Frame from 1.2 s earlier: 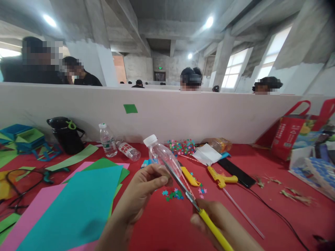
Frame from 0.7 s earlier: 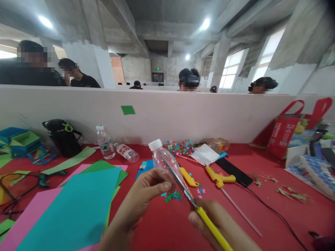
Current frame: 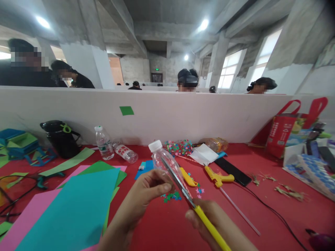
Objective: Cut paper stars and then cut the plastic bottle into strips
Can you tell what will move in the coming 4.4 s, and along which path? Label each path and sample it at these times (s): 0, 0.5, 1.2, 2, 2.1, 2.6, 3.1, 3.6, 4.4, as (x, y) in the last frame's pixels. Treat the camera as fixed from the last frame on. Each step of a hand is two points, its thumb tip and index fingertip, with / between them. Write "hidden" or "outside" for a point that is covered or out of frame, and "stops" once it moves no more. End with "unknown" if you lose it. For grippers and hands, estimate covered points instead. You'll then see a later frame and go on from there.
clear plastic bottle top with white cap: (165, 164) (170, 165) (168, 164) (151, 155) (152, 155) (152, 155) (154, 157) (161, 162) (167, 165)
left hand: (172, 186)/(168, 186) (178, 191)/(173, 190) (176, 188)/(171, 183) (153, 167)/(149, 166) (154, 168)/(150, 168) (154, 167)/(150, 168) (158, 171)/(155, 173) (165, 176)/(162, 177) (174, 182)/(170, 182)

